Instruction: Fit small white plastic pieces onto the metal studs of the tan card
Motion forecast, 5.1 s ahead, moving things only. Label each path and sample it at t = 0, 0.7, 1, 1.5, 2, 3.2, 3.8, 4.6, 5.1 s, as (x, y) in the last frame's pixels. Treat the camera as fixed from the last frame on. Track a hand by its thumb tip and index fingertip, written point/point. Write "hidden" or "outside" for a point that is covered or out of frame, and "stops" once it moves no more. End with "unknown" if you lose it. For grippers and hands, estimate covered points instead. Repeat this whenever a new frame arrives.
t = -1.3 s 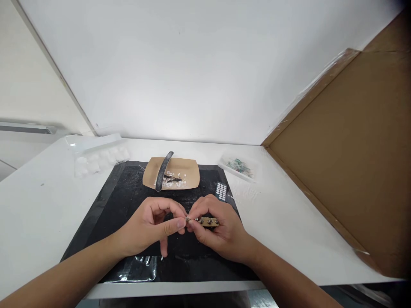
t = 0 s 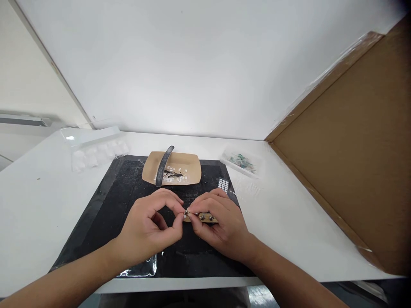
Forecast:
left hand: (181, 218)/(183, 217) (178, 222)/(178, 222) (179, 220)/(178, 222) (183, 218)/(179, 220) (186, 210)/(183, 216) (190, 209)/(186, 220) (189, 210)/(184, 216) (188, 210)/(182, 218) (186, 213)/(181, 221)

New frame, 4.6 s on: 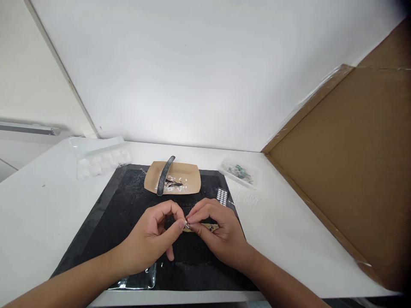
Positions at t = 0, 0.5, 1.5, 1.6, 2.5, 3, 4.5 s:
small metal stud: (187, 224) (188, 224) (199, 202) (200, 201) (199, 201) (198, 203) (184, 227)
left hand: (189, 219)/(182, 227) (187, 222)/(181, 230) (161, 182)/(161, 180) (160, 180)/(160, 176) (165, 177)/(171, 172) (166, 187)/(169, 184) (181, 235)/(176, 229)
right hand: (188, 221)/(189, 225) (186, 224)/(190, 222) (200, 202)/(197, 200) (200, 202)/(198, 200) (200, 201)/(200, 203) (200, 202)/(199, 202) (183, 229)/(186, 227)

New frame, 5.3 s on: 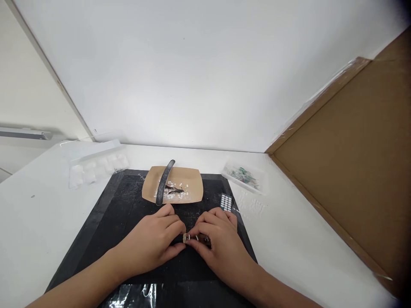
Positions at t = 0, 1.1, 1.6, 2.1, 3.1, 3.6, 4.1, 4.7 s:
left hand: (182, 242)/(181, 238) (182, 240)/(182, 238) (183, 243)/(181, 238) (182, 236)/(183, 240) (167, 224)/(182, 198) (166, 223)/(182, 204) (166, 225)/(181, 204) (166, 225)/(183, 217)
right hand: (189, 239)/(190, 240) (187, 239)/(189, 240) (197, 229)/(198, 221) (265, 180)/(252, 173) (258, 192)/(252, 189) (270, 192)/(265, 177) (254, 187)/(249, 181) (263, 181)/(262, 179)

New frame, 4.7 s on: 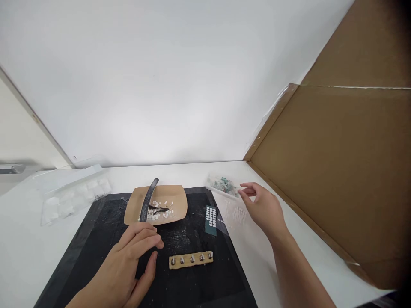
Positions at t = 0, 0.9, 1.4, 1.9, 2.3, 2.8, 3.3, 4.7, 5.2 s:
small translucent white plastic nail tip: hidden hidden hidden hidden hidden hidden (227, 185) (175, 243) (177, 256)
left hand: (149, 251)/(163, 239) (152, 253)/(165, 249) (152, 254)/(165, 250) (150, 253)/(163, 247) (150, 251)/(163, 245) (150, 250)/(163, 245) (150, 250)/(162, 245) (167, 258)/(179, 244) (172, 262)/(178, 263)
right hand: (241, 190)/(241, 187) (241, 187)/(240, 180) (229, 191)/(229, 188) (231, 183)/(229, 182) (232, 185)/(229, 180) (229, 184)/(228, 184) (228, 184)/(227, 184) (174, 253)/(179, 250) (174, 265)/(179, 249)

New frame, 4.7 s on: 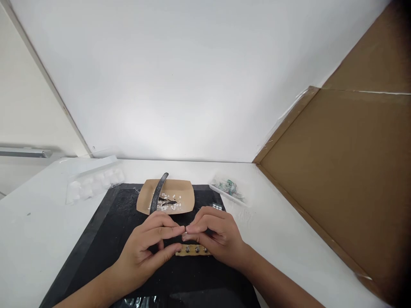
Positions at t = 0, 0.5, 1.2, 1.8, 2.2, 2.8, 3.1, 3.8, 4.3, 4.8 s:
dark curved nail file: (157, 192) (157, 192) (157, 192) (157, 192) (157, 192) (157, 192) (157, 192) (157, 192) (159, 200) (165, 200)
tan paper tray: (166, 197) (166, 197) (166, 197) (166, 197) (166, 197) (166, 197) (167, 197) (171, 205) stops
small translucent white plastic nail tip: (185, 230) (186, 242) (184, 241) (183, 239) (181, 237) (194, 209) (199, 203) (199, 203) (195, 206) (192, 208)
left hand: (177, 243)/(189, 231) (181, 247)/(187, 247) (180, 242)/(184, 244) (178, 242)/(181, 246) (181, 236)/(178, 244) (159, 210)/(160, 204) (163, 215)/(167, 209) (165, 220)/(166, 212) (160, 207)/(154, 205) (158, 204)/(157, 203)
right hand: (184, 238)/(188, 236) (183, 248)/(188, 236) (185, 253)/(189, 238) (180, 253)/(186, 238) (177, 248)/(183, 239) (197, 207)/(200, 209) (201, 202)/(204, 201) (201, 202)/(198, 204) (198, 207)/(193, 206) (194, 209)/(193, 210)

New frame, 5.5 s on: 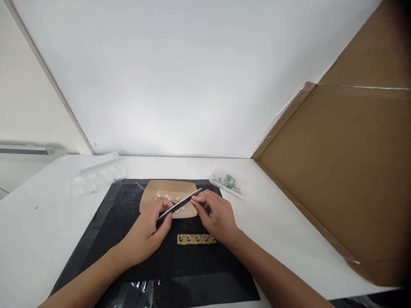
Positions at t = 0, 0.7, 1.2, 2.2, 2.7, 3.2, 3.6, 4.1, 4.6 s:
dark curved nail file: (180, 204) (177, 209) (177, 209) (175, 213) (174, 211) stops
left hand: (172, 212)/(176, 211) (175, 213)/(176, 222) (180, 213)/(182, 217) (177, 214)/(174, 230) (178, 212)/(178, 223) (178, 211)/(177, 227) stops

